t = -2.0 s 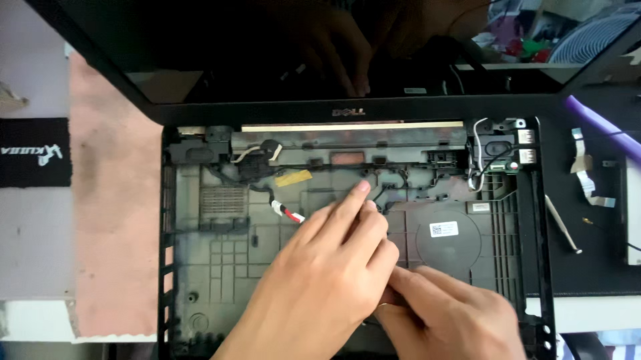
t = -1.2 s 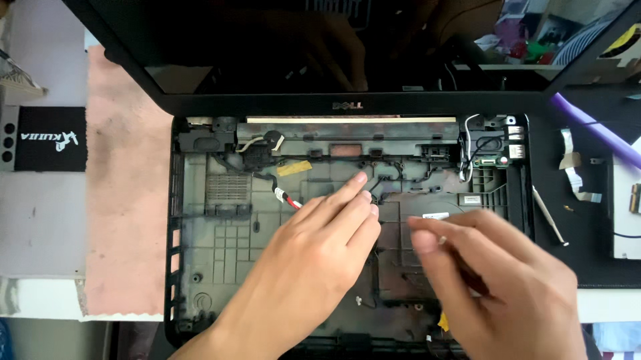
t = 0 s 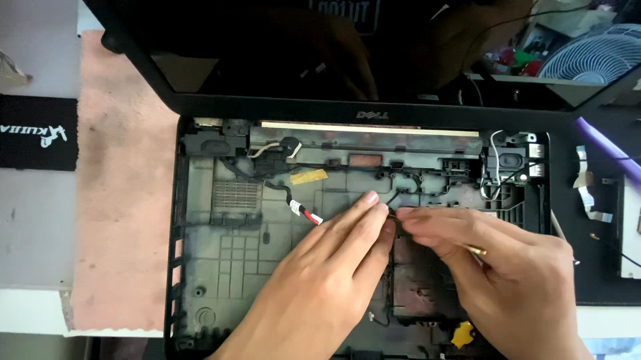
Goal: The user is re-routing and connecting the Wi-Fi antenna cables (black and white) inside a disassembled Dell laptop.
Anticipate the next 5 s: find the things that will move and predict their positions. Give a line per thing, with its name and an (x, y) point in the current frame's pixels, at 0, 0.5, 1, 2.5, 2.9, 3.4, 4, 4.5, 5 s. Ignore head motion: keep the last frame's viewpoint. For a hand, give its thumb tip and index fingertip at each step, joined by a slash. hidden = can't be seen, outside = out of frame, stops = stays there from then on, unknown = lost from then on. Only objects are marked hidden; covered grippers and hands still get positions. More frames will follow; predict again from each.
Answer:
gold metal tweezers: (443, 235) (449, 247) hidden (459, 221) (453, 223) (443, 225) (437, 223) (471, 242) (449, 241)
left hand: (361, 256)/(387, 229) (361, 259)/(388, 227) (359, 281)/(398, 227) (355, 266)/(393, 239) (359, 267)/(397, 238) (362, 258)/(381, 234) (359, 260)/(380, 228) (371, 259)/(372, 260) (363, 258)/(368, 255)
right hand: (427, 229)/(413, 228) (426, 235)/(412, 232) (443, 226)/(406, 235) (439, 220)/(431, 211) (430, 221)/(422, 212) (420, 224)/(416, 213) (412, 221)/(405, 217) (445, 244)/(441, 230) (426, 237)/(424, 233)

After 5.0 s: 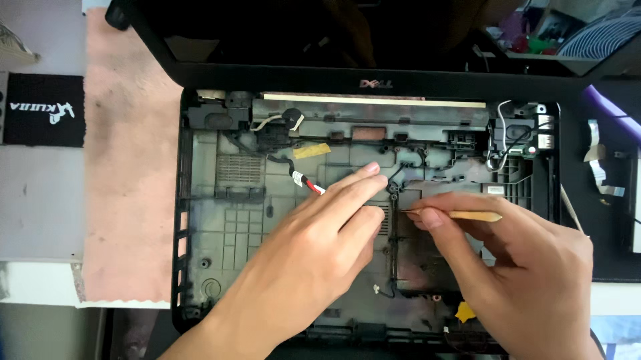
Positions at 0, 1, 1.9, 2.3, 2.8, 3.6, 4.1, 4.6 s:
gold metal tweezers: (453, 214) (455, 215) (467, 227) (494, 261) (491, 304) (436, 278) (436, 276) (436, 272)
thin black cable with small white plug: (394, 240) (389, 246) (389, 248) (394, 250) (401, 247) (398, 249) stops
left hand: (365, 233)/(371, 230) (376, 238)/(368, 238) (378, 249)/(376, 249) (385, 254)/(390, 251) (386, 242)/(388, 239) (384, 240)/(394, 236) (382, 243)/(396, 239) (371, 249)/(386, 247)
right hand: (429, 210)/(427, 207) (429, 231)/(427, 218) (435, 247)/(435, 224) (469, 264)/(465, 246) (465, 289)/(443, 287) (379, 298)/(382, 294) (379, 303)/(384, 297) (375, 308)/(377, 297)

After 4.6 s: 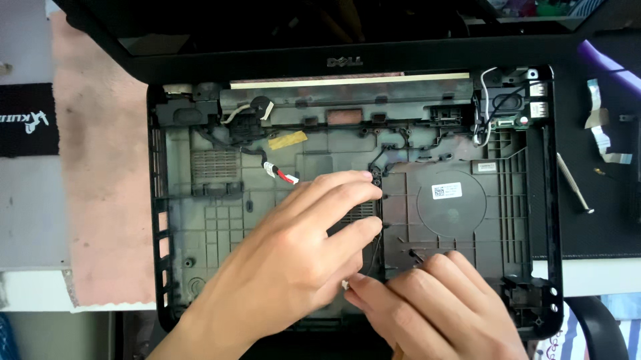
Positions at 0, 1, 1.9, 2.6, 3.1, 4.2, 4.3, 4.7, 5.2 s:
gold metal tweezers: (417, 258) (395, 314) (347, 334) (462, 339) (479, 283) (496, 246) (496, 233) (442, 194) (416, 184)
thin black cable with small white plug: (380, 240) (376, 235) (377, 232) (376, 240) (390, 229) (370, 237) (372, 228) (367, 238) (358, 240)
left hand: (349, 238)/(363, 235) (351, 237)/(366, 221) (339, 248)/(371, 219) (343, 242)/(366, 213) (365, 243)/(394, 201) (370, 228)/(350, 224) (369, 241)/(375, 193) (350, 256)/(346, 263) (379, 249)/(348, 264)
right hand: (353, 299)/(356, 288) (374, 244)/(387, 251) (326, 264)/(346, 270) (407, 274)/(405, 261) (432, 203)/(420, 215) (426, 238)/(404, 211) (437, 237)/(424, 216) (417, 211)/(391, 203) (400, 195)/(394, 198)

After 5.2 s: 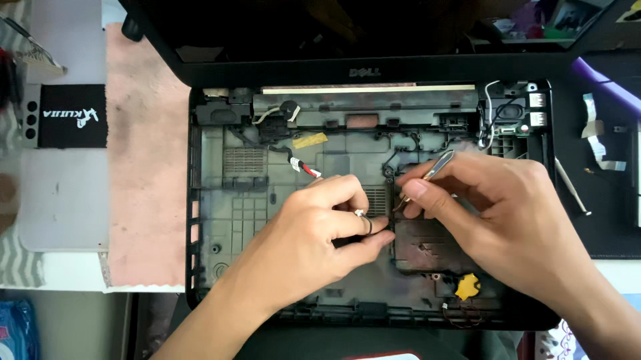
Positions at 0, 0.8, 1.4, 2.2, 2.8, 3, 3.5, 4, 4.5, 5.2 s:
gold metal tweezers: (425, 179) (395, 185) (420, 200) (431, 208) (500, 194) (510, 204) (460, 253) (463, 248) (464, 254) (429, 307)
thin black cable with small white plug: (372, 228) (374, 231) (369, 248) (386, 236) (409, 229) (406, 233) (411, 230) (408, 226) (406, 223) (395, 239)
left hand: (390, 235)/(362, 250) (377, 230)/(361, 237) (368, 240)/(357, 251) (386, 236)/(370, 236) (413, 238)/(402, 235) (409, 236)/(400, 233) (401, 252)/(396, 236) (393, 255)/(389, 233) (393, 257)/(392, 230) (381, 252)/(373, 242)
right hand: (410, 188)/(404, 192) (394, 199)/(388, 209) (413, 215)/(396, 226) (419, 220)/(403, 221) (473, 197)/(444, 201) (491, 212)/(452, 198) (407, 240)/(409, 226) (422, 226)/(429, 234) (422, 222)/(426, 232) (415, 252)/(408, 248)

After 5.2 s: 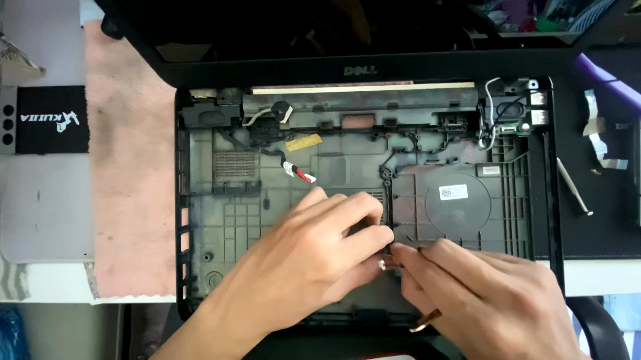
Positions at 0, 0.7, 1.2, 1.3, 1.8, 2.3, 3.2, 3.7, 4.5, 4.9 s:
gold metal tweezers: (429, 318) (415, 317) (431, 273) (434, 264) (452, 217) (407, 209) (448, 248) (432, 238) (414, 260) (487, 242)
thin black cable with small white plug: (392, 247) (387, 241) (389, 239) (389, 239) (384, 241) (388, 247) (388, 252) (385, 257) (382, 268) (386, 271)
left hand: (377, 260)/(369, 250) (388, 230)/(384, 228) (396, 266)/(395, 213) (397, 268)/(393, 215) (398, 268)/(399, 195) (389, 265)/(397, 193) (397, 296)/(361, 286) (386, 287)/(369, 286) (374, 301)/(376, 289) (388, 320)/(389, 269)
right hand: (413, 259)/(405, 255) (398, 286)/(390, 250) (499, 247)/(441, 228) (464, 239)/(421, 225) (415, 227)/(404, 238) (399, 233)/(398, 242) (420, 260)/(412, 254) (406, 253)/(409, 265) (401, 267)/(387, 279) (448, 253)/(429, 241)

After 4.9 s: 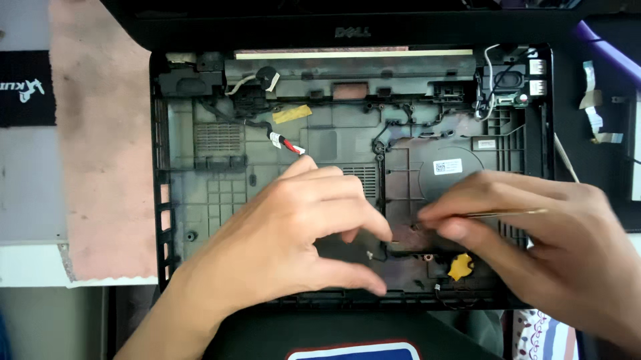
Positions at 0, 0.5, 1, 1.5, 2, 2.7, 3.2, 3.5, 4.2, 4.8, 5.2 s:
gold metal tweezers: (486, 214) (534, 241) (495, 266) (526, 234) (524, 237) (515, 237) (506, 242) (505, 240) (522, 239) (513, 252) (501, 253)
thin black cable with small white plug: (382, 246) (382, 237) (384, 227) (381, 202) (381, 240) (381, 207) (382, 222) stops
white antenna cable: (491, 80) (491, 80) (491, 80) (491, 80) (491, 80) (491, 80) (491, 80) (491, 80) (491, 80) (501, 72) (475, 83)
left hand: (384, 296)/(384, 244) (391, 257)/(384, 244) (399, 254)/(389, 247) (398, 257)/(425, 256) (394, 262)/(418, 236) (431, 290)/(409, 286) (406, 341)/(422, 293) (344, 244)/(337, 219) (433, 136)/(433, 71) (533, 112)/(547, 43) (538, 123)/(493, 90)
right hand: (445, 227)/(426, 216) (494, 240)/(474, 230) (457, 270)/(441, 254) (486, 235)/(483, 243) (482, 234)/(480, 238) (479, 237)/(474, 233) (477, 239)/(473, 231) (476, 241)/(469, 232) (502, 235)/(470, 245) (499, 250)/(478, 262) (486, 252)/(473, 257)

